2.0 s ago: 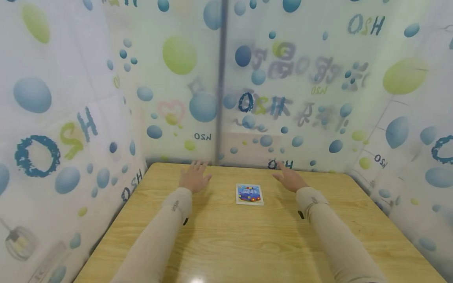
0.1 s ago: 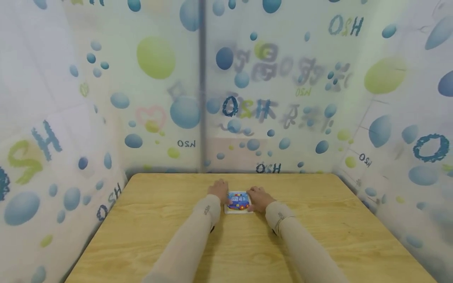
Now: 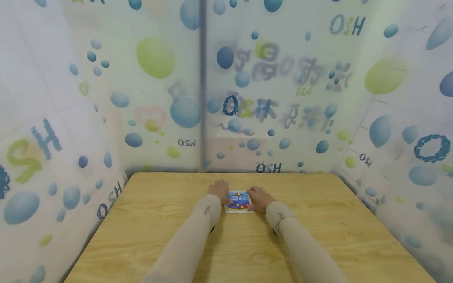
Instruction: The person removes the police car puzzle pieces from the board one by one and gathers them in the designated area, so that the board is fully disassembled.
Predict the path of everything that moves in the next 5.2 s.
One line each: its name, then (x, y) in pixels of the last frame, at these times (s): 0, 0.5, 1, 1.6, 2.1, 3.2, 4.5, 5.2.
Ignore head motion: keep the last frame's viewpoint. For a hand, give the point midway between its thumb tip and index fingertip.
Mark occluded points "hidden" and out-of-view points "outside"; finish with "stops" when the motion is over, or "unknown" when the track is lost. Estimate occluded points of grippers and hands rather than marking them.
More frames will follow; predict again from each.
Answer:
light blue corner puzzle piece: (232, 196) (232, 196) (232, 196) (233, 194) (231, 194) (232, 191) (212, 189) (212, 191)
left hand: (226, 197) (225, 199) (225, 198) (225, 197) (224, 196) (227, 191) (208, 187) (208, 190)

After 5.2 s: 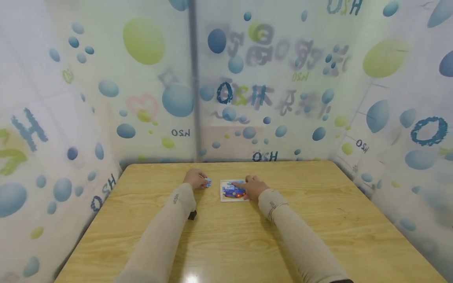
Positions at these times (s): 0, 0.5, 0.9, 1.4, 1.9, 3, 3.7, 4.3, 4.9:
left hand: (204, 181) (204, 182) (204, 182) (211, 182) (219, 189) (221, 190) (223, 188) stops

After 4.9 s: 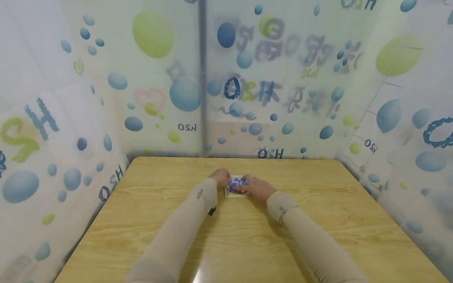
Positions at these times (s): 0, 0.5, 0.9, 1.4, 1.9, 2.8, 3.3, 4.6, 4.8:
blue car hood puzzle piece: (232, 183) (222, 180) (214, 184) (213, 189) (215, 188) hidden hidden hidden hidden
left hand: (226, 181) (218, 178) (209, 181) (208, 187) (209, 187) (217, 190) (225, 192) stops

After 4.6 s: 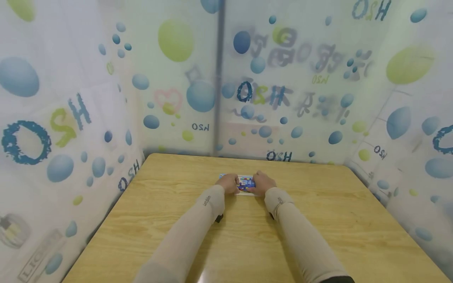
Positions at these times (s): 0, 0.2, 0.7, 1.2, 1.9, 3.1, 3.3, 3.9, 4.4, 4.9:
dark blue car bumper puzzle piece: (240, 188) (240, 188) (239, 186) (232, 188) (224, 196) stops
left hand: (235, 189) (235, 188) (235, 186) (226, 188) (219, 196) (223, 188) (227, 185) (235, 180) (236, 178) (238, 178)

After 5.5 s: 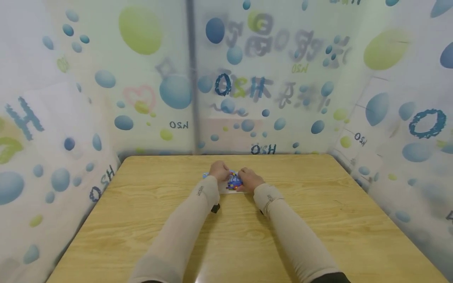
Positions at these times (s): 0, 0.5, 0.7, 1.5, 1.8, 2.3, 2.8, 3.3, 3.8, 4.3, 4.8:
car siren puzzle piece: (232, 173) (218, 170) (208, 170) (192, 176) stops
left hand: (226, 174) (213, 168) (201, 167) (185, 175) (185, 174) (186, 174) (186, 174) (189, 170) (213, 174) (223, 179) (224, 180)

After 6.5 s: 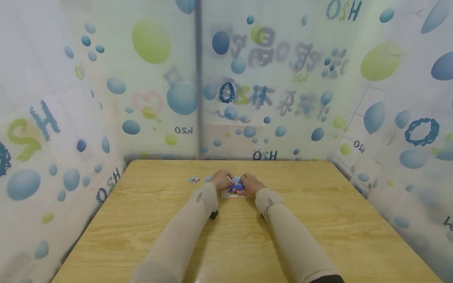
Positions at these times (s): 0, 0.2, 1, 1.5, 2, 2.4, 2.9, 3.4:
blue car window puzzle piece: (234, 183) (235, 182) (210, 182) (195, 190) stops
left hand: (230, 183) (231, 183) (206, 178) (190, 187) (190, 189) (189, 190) (190, 186) (189, 190)

